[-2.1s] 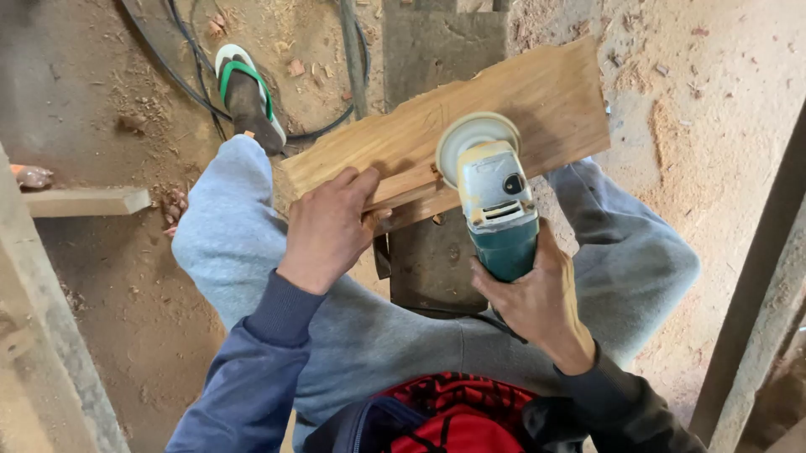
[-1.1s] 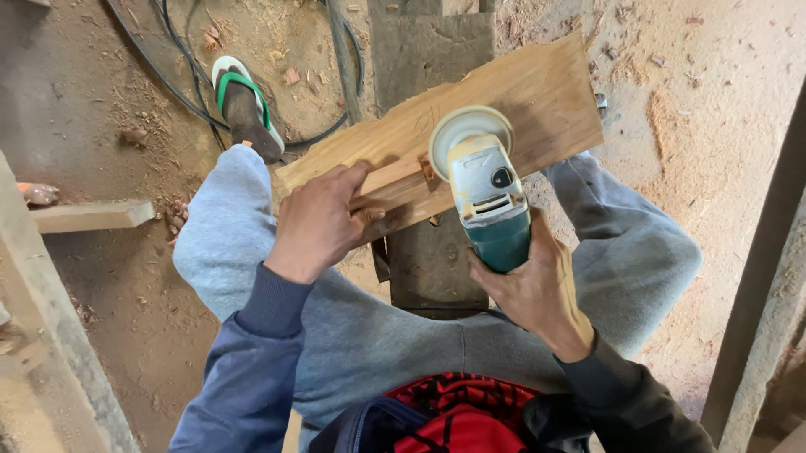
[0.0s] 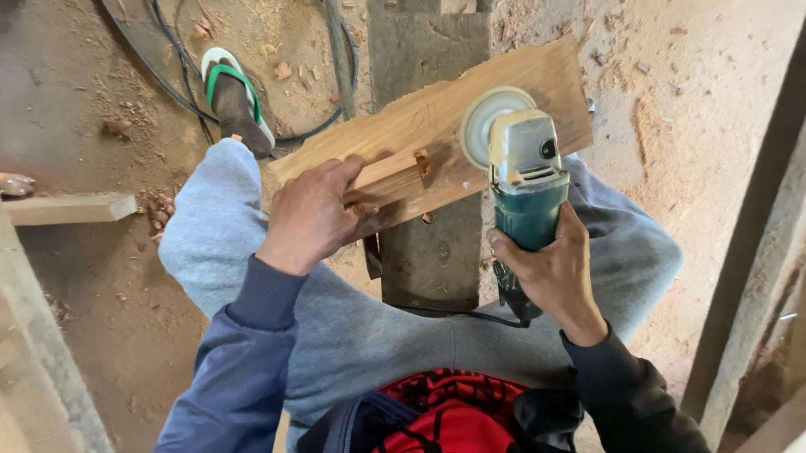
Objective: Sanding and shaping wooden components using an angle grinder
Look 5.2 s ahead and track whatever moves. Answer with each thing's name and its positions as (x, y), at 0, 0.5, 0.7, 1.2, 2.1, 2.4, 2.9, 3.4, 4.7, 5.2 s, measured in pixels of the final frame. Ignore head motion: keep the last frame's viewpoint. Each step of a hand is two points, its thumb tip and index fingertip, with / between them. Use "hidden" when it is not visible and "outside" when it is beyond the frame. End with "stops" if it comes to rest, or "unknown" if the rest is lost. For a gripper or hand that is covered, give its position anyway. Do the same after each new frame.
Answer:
teal angle grinder: (525, 189) (577, 192) (601, 194) (608, 201) (602, 202) (606, 203) (623, 195) (624, 214) (644, 277) (645, 268)
small notched wooden block: (368, 184) (367, 185) (366, 186) (368, 187) (368, 185) (373, 191) (376, 209) (372, 226) stops
left hand: (372, 209)/(361, 180) (367, 208)/(352, 190) (368, 208)/(349, 190) (340, 211)/(360, 172) (339, 213)/(356, 179) (343, 213)/(358, 171) (380, 227)/(358, 175) (529, 361)/(496, 293) (624, 392)/(569, 382) (637, 370)/(581, 356)
right hand: (492, 234)/(523, 207) (573, 204)/(549, 188) (610, 205)/(569, 178) (654, 212)/(574, 179) (640, 207)/(565, 173) (651, 214)/(570, 172) (662, 204)/(582, 165) (637, 219)/(571, 179) (653, 283)/(591, 228) (663, 278)/(598, 218)

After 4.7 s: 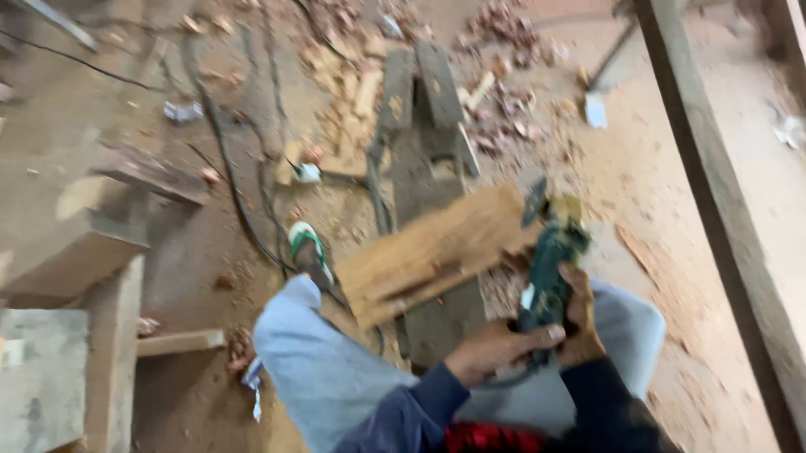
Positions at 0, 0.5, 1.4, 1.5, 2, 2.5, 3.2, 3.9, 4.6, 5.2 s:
teal angle grinder: (552, 264) (560, 267) (556, 267) (557, 267) (550, 265) (550, 265) (514, 253) (521, 260) (526, 263) (543, 250)
left hand: (559, 335)/(534, 351) (566, 322)/(550, 346) (549, 337)/(505, 321) (550, 339)/(507, 325) (546, 341)/(512, 330) (540, 338)/(507, 320) (527, 326)/(501, 325) (533, 340)/(516, 339) (502, 320)/(507, 343) (504, 338)/(498, 307)
right hand: (560, 269)/(524, 251) (574, 272)/(530, 249) (574, 282)/(528, 261) (574, 282)/(527, 261) (570, 316)/(523, 263) (571, 310)/(523, 264) (590, 310)/(591, 279) (541, 303)/(484, 267) (545, 267)/(510, 260) (529, 245)/(522, 251)

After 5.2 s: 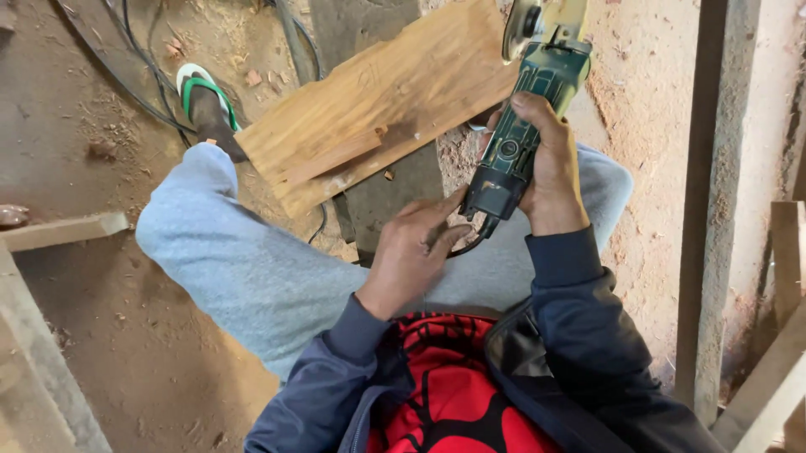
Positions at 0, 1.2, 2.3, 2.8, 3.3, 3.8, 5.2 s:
teal angle grinder: (531, 107) (496, 143) (440, 174) (439, 175) (441, 169) (441, 171) (434, 164)
left hand: (469, 231)/(463, 191) (346, 175)/(342, 143) (344, 175)/(341, 134) (344, 177)/(340, 134) (344, 178)/(341, 135) (346, 189)/(341, 136) (339, 186)/(340, 129)
right hand: (513, 101)/(500, 109) (455, 169)/(477, 159) (415, 218)/(465, 184) (414, 220)/(458, 186) (418, 213)/(458, 181) (414, 217)/(458, 182) (409, 208)/(451, 176)

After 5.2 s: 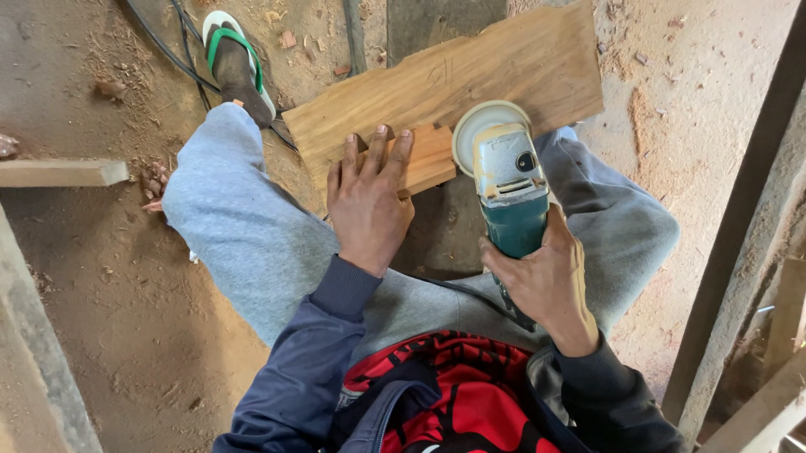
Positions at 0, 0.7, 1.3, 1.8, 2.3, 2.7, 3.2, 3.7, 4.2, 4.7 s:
teal angle grinder: (511, 191) (521, 190) (508, 195) (524, 193) (510, 195) (513, 195) (528, 175) (510, 174) (524, 165) (511, 152)
small notched wooden block: (403, 165) (407, 164) (404, 166) (408, 167) (405, 168) (406, 167) (406, 147) (408, 150) (408, 145) (396, 139)
left hand: (392, 191)/(409, 132) (391, 184)/(409, 131) (393, 186)/(410, 132) (392, 184)/(411, 135) (394, 189)/(412, 136) (395, 187)/(412, 136) (394, 172)/(408, 130) (397, 174)/(410, 129) (397, 173)/(410, 130) (401, 158)/(406, 124)
right hand: (477, 236)/(524, 206) (486, 243)/(532, 214) (478, 239)/(522, 209) (488, 236)/(531, 208) (478, 241)/(525, 204) (478, 237)/(523, 202) (495, 229)/(543, 197) (492, 222)/(531, 198) (500, 218)/(544, 193) (491, 201)/(533, 179)

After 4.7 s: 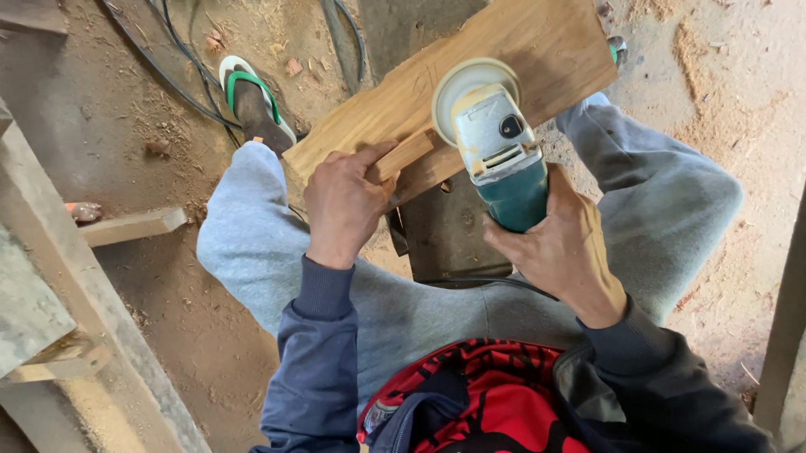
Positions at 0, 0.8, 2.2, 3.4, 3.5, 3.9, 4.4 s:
teal angle grinder: (500, 159) (514, 147) (471, 119) (509, 117) (530, 133) (552, 139) (537, 194)
small notched wooden block: (387, 162) (381, 158) (372, 128) (372, 135) (388, 149) (356, 127) (366, 151)
left hand: (396, 180)/(394, 145) (392, 172)/(389, 144) (390, 160)/(378, 132) (381, 169)/(373, 121) (404, 168)/(375, 155) (379, 168)/(338, 93) (358, 162)/(356, 128)
right hand: (486, 215)/(530, 182) (492, 206)/(537, 171) (456, 178)/(498, 138) (487, 186)/(523, 144) (504, 190)/(531, 145) (532, 153)/(535, 151) (497, 237)/(531, 201)

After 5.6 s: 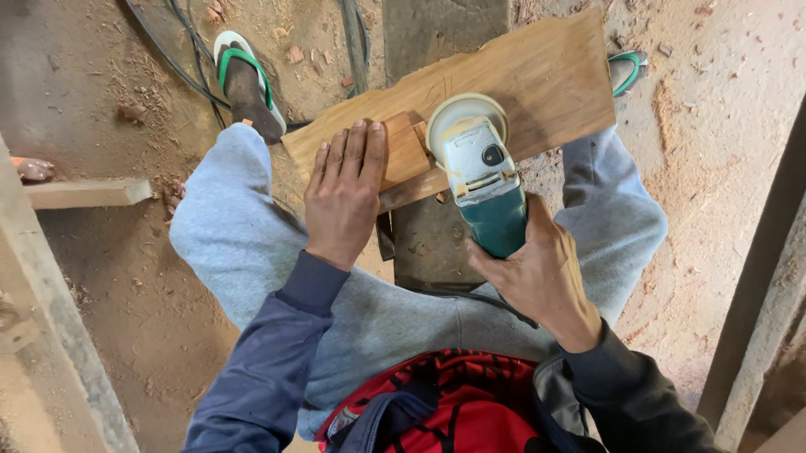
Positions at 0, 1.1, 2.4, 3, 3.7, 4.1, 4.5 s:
teal angle grinder: (485, 184) (487, 187) (489, 176) (482, 175) (505, 154) (490, 144) (483, 146)
small notched wooden block: (380, 156) (384, 157) (376, 146) (377, 147) (374, 120) stops
left hand: (354, 180)/(377, 126) (365, 180)/(383, 129) (371, 166)/(381, 115) (371, 162)/(381, 116) (378, 146)/(380, 109) (371, 142)/(374, 112) (369, 139)/(380, 104)
right hand: (470, 236)/(511, 202) (473, 241)/(512, 208) (469, 234)/(513, 198) (469, 233)/(511, 197) (481, 218)/(522, 188) (471, 209)/(517, 190) (467, 212)/(511, 188)

